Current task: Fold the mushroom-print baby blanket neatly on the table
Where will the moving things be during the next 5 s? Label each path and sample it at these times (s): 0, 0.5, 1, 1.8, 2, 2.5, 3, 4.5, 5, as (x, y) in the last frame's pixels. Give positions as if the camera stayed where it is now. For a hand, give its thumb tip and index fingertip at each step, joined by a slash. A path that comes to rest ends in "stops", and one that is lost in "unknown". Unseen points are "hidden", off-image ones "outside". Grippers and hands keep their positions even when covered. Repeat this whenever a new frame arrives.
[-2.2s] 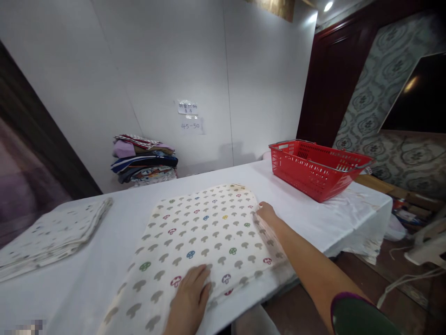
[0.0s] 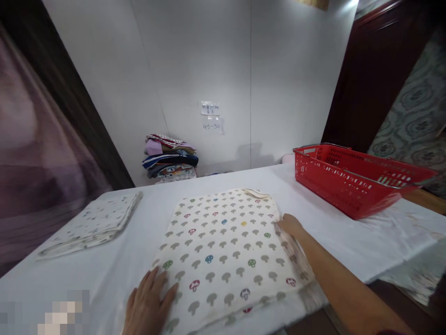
cream mushroom-print baby blanket: (226, 247) (232, 247) (238, 248) (232, 252) (232, 249) (232, 244) (231, 243) (227, 257) (228, 259)
right hand: (280, 222)/(282, 222) (285, 218)/(288, 209) (271, 200)/(277, 194) (262, 198)/(258, 197) (259, 195)/(256, 195) (259, 193)/(258, 192) (250, 191)/(251, 193) (240, 235)/(241, 243) (239, 239)/(233, 237)

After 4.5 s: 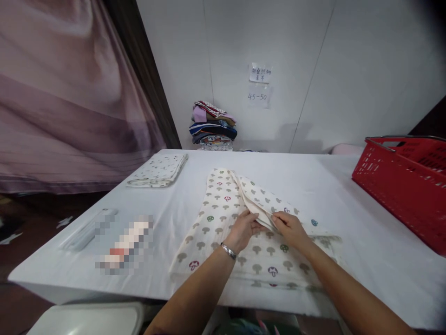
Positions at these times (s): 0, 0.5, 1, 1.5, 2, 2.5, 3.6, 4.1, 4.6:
cream mushroom-print baby blanket: (252, 231) (253, 232) (253, 232) (254, 231) (254, 232) (255, 232) (261, 229) (258, 217) (256, 217)
left hand: (260, 214)/(261, 211) (261, 219)/(262, 214) (263, 218)/(261, 214) (262, 220)/(260, 215) (262, 220)/(262, 215) (267, 225)/(266, 217) (277, 199)/(274, 194) (212, 171)/(210, 174) (210, 164)/(207, 167)
right hand: (273, 218)/(271, 225) (270, 221)/(263, 217) (267, 217)/(264, 222) (268, 224)/(262, 219) (266, 229)/(263, 219) (270, 227)/(264, 223) (290, 187)/(287, 188) (293, 165)/(293, 170) (290, 169)/(291, 171)

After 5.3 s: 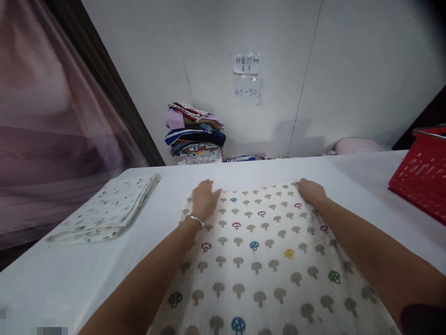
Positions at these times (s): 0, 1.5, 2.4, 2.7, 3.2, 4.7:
cream mushroom-print baby blanket: (259, 270) (256, 301) (251, 330) outside outside outside
left hand: (219, 191)/(214, 183) outside/(259, 323) outside outside outside outside
right hand: (299, 185)/(302, 187) outside/(429, 305) outside outside outside outside

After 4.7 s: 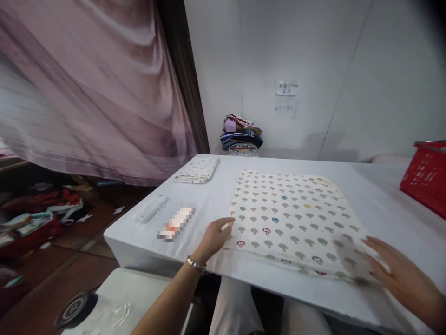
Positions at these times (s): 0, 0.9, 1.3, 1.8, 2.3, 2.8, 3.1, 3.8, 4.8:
left hand: (230, 230)/(236, 222) (257, 254)/(259, 249) (254, 255)/(258, 254) (258, 266)/(265, 242) (248, 213)/(247, 202) (246, 170)/(244, 171) (245, 170)/(241, 172) (250, 170)/(246, 166) (245, 184)/(243, 179)
right hand: (367, 260)/(361, 242) (304, 266)/(297, 259) (305, 272)/(298, 268) (308, 263)/(301, 243) (321, 237)/(320, 221) (308, 190)/(308, 185) (312, 187)/(315, 184) (308, 183)/(310, 179) (324, 195)/(326, 191)

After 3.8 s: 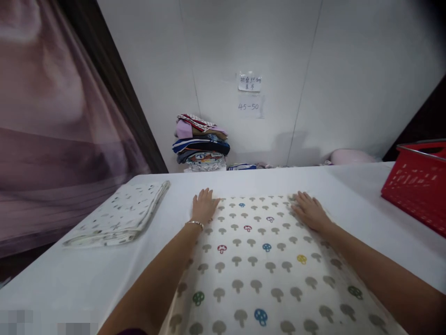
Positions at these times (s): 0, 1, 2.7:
left hand: (216, 199)/(210, 192) (209, 228)/(206, 217) outside
right hand: (295, 206)/(295, 198) (321, 230)/(319, 217) outside

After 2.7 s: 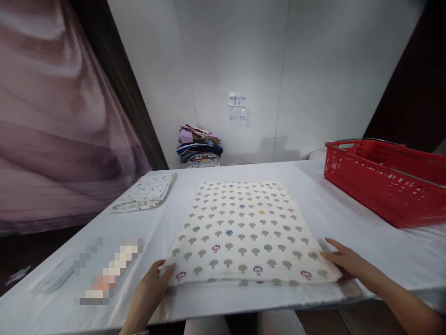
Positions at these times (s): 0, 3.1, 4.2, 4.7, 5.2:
cream mushroom-print baby blanket: (244, 223) (249, 132) (257, 211) stops
left hand: (172, 263)/(166, 263) (186, 118)/(191, 117) (187, 257)/(197, 246) (196, 271)/(193, 255) (194, 271)/(192, 253)
right hand: (321, 249)/(325, 240) (321, 109)/(324, 102) (313, 256)/(313, 251) (248, 268)/(242, 265) (202, 265)/(198, 262)

